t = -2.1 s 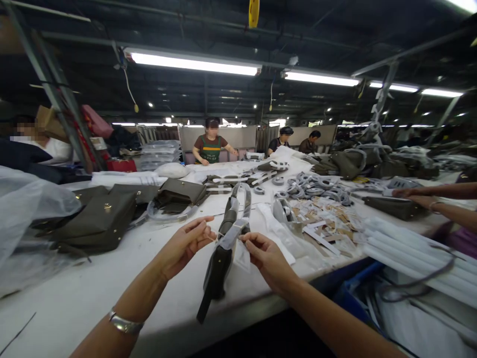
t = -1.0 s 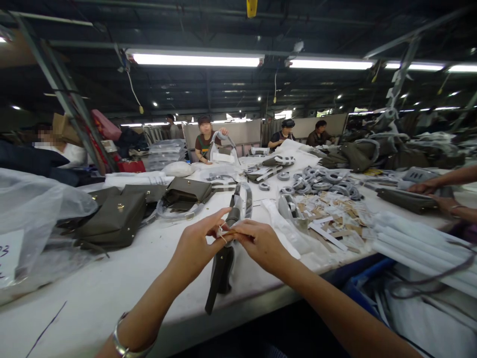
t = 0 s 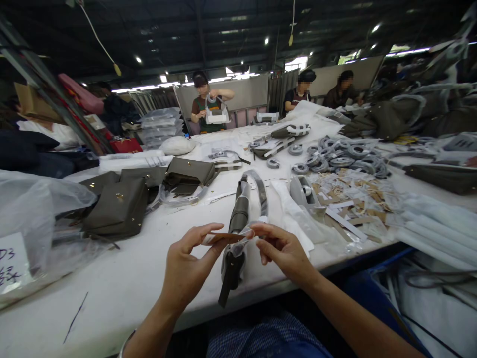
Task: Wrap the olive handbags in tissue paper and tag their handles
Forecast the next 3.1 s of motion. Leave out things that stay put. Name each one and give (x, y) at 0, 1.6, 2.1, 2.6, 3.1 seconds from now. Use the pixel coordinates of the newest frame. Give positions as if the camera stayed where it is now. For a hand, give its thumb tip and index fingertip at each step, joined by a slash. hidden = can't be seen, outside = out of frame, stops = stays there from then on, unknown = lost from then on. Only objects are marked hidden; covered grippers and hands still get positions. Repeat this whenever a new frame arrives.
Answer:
olive handbag with wrapped handle: (237, 234) (235, 150) stops
olive handbag with gold clasp: (190, 176) (190, 176) (195, 171) (199, 194) (223, 247)
left hand: (222, 239)/(220, 227) (194, 139)/(191, 140) (191, 157)/(189, 160) (191, 158)/(189, 168) (214, 263)/(219, 240)

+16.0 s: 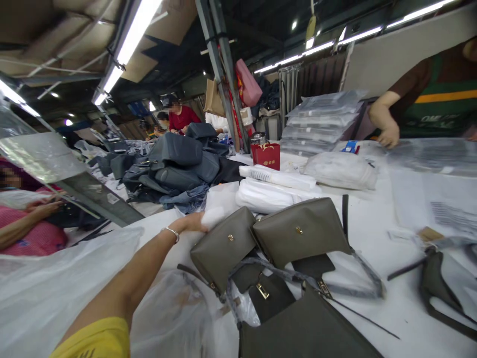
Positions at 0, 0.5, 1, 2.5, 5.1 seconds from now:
large bunch of white tissue sheets: (221, 204) (215, 185) (316, 357) outside hidden
small stack of white tissue sheets: hidden hidden hidden (155, 235) (164, 213)
left hand: (209, 227)/(208, 217) (193, 202)/(190, 191) unknown

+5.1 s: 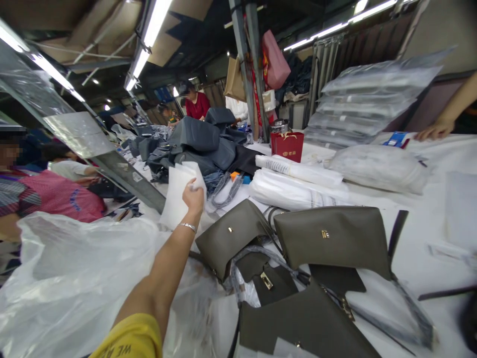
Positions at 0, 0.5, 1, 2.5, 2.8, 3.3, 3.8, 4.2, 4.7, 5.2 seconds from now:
small stack of white tissue sheets: (181, 194) (319, 329) outside (234, 289) (222, 349) hidden hidden hidden hidden hidden
left hand: (202, 186)/(197, 179) outside outside (243, 350)/(247, 312) outside/(246, 335) outside outside outside unknown

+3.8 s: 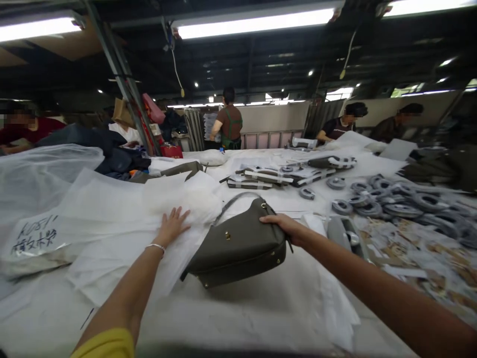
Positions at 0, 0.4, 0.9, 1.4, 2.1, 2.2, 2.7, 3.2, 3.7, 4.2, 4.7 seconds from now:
olive handbag with gold clasp: (237, 249) (301, 228) (272, 267) (255, 279) stops
single white tissue sheet: hidden hidden hidden hidden (218, 214) (218, 214) (230, 229) (235, 264) (252, 279) (255, 276) (258, 277)
right hand: (261, 219)/(259, 221) (354, 213)/(342, 219) (293, 268)/(300, 246) (292, 318)/(289, 263) (287, 324)/(269, 300) (270, 294)/(262, 278) (250, 251)/(238, 227) (262, 269)/(256, 264) (267, 318)/(247, 291) (263, 318)/(248, 292) (269, 298)/(258, 283)

